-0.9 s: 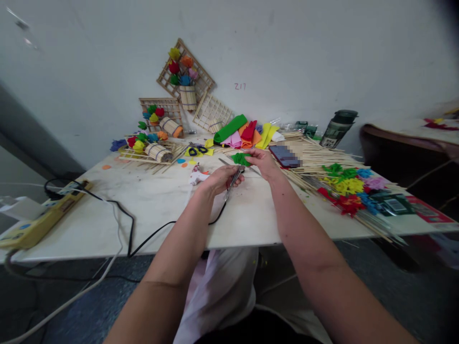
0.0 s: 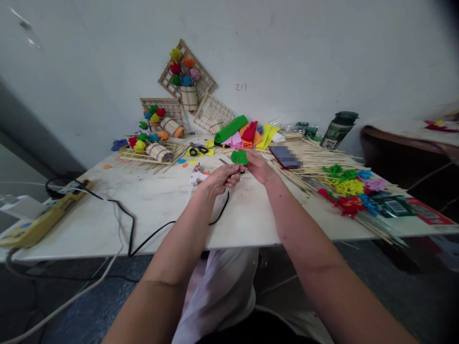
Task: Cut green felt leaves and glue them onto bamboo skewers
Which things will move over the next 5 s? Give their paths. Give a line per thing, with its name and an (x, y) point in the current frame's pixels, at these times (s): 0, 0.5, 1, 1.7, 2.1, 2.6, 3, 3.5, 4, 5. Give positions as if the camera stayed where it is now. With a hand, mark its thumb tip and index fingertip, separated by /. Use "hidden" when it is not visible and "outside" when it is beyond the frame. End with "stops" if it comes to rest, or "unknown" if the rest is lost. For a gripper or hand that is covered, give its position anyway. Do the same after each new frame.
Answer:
left hand: (241, 166)/(243, 171) (242, 168)/(243, 172) (241, 168)/(243, 173) (240, 166)/(243, 171) (245, 167)/(241, 172) (243, 165)/(242, 171) (244, 167)/(243, 173) (242, 166)/(243, 171) (242, 166)/(240, 171) (236, 164)/(234, 169)
right hand: (246, 154)/(238, 150) (239, 158)/(234, 153) (249, 147)/(233, 148) (236, 158)/(236, 155) (236, 157)/(237, 155) (240, 152)/(236, 151) (238, 156)/(234, 153) (238, 157)/(236, 160) (239, 154)/(240, 156) unknown

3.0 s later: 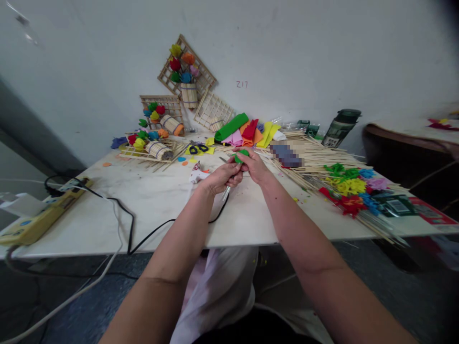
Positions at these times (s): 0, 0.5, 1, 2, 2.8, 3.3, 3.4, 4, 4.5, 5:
left hand: (244, 166)/(243, 171) (242, 165)/(243, 170) (242, 165)/(240, 170) (237, 163)/(234, 168) (236, 164)/(237, 169) (237, 166)/(240, 170) (237, 166)/(241, 170) (236, 163)/(241, 168) stops

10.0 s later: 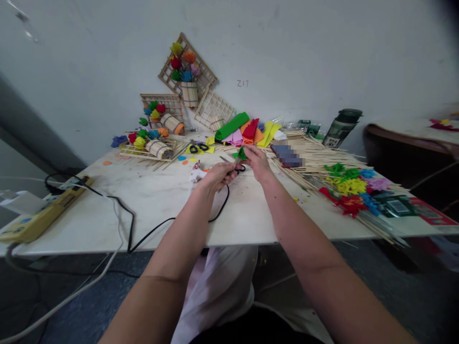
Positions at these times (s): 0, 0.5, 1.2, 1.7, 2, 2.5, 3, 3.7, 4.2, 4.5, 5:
right hand: (243, 149)/(241, 146) (242, 153)/(242, 149) (242, 152)/(244, 150) (238, 153)/(238, 162) (256, 143)/(256, 152) (246, 148)/(240, 143) (248, 147)/(239, 144) (246, 148)/(239, 143) (246, 148)/(238, 145) (247, 148)/(239, 146) (246, 146)/(242, 147)

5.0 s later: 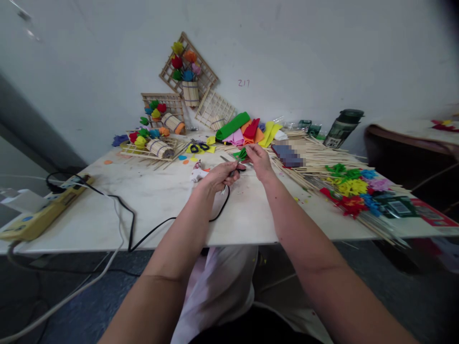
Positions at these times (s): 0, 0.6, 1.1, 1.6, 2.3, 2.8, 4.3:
right hand: (246, 146)/(242, 147) (245, 149)/(244, 150) (245, 149)/(244, 153) (237, 156)/(238, 144) (240, 160)/(234, 156) (240, 159)/(235, 155) (245, 149)/(242, 145)

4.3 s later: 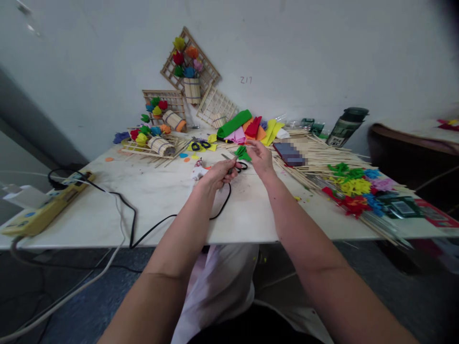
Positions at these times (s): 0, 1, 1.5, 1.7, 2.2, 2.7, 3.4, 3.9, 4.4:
green paper flower on a bamboo skewer: (241, 153) (239, 151) (245, 151) (246, 150) (247, 150) (222, 131) (200, 123) (187, 115) (210, 138)
white hot glue gun: (202, 170) (202, 170) (202, 170) (202, 170) (202, 170) (202, 170) (215, 161) (225, 154) (251, 145)
left hand: (236, 159)/(240, 167) (236, 157)/(238, 166) (239, 159)/(239, 167) (239, 158)/(237, 165) (237, 158)/(235, 167) (215, 144)/(217, 149) (196, 139)/(203, 142) (187, 136)/(198, 135) (206, 148)/(210, 153)
right hand: (246, 148)/(244, 143) (245, 144)/(242, 151) (242, 150)/(245, 154) (242, 149)/(245, 153) (244, 149)/(246, 152) (231, 156)/(231, 152) (207, 180)/(205, 168) (228, 161)/(229, 158) (243, 156)/(244, 152)

